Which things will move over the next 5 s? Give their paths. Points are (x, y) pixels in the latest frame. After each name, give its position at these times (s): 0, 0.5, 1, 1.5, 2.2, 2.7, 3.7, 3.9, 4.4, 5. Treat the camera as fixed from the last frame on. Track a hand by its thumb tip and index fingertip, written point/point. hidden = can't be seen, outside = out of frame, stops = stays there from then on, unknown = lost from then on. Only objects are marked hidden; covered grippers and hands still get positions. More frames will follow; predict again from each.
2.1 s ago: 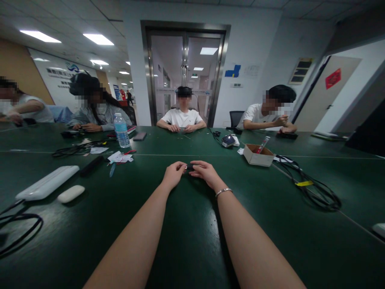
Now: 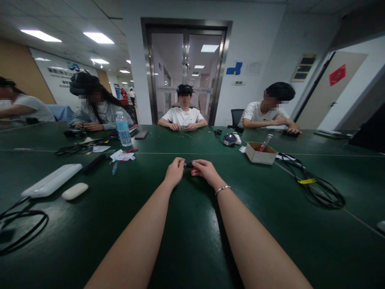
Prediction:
left hand: (183, 161)/(185, 161) (182, 161)/(184, 161) (182, 161)/(186, 162) (183, 161)/(186, 161) (184, 162)/(187, 161) (184, 162)/(187, 162) (188, 167)/(189, 161) (188, 167)/(188, 160) (187, 166)/(186, 159) (186, 164)/(187, 161)

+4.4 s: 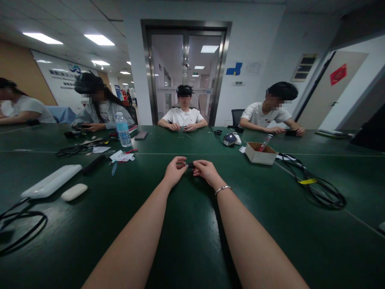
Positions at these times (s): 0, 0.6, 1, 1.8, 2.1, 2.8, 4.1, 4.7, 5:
right hand: (192, 162)/(192, 163) (192, 163)/(192, 163) (192, 164)/(192, 163) (190, 166)/(192, 161) (190, 166)/(192, 161) (191, 168)/(191, 161) (191, 171)/(189, 164) stops

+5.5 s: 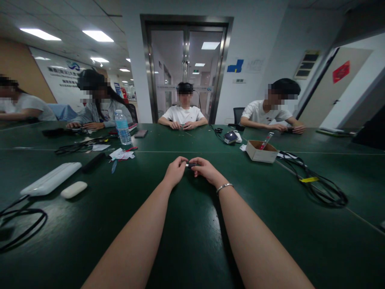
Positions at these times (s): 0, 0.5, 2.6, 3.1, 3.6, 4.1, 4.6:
small black device with metal trim: (190, 165) (190, 165) hidden (181, 168) (185, 165) stops

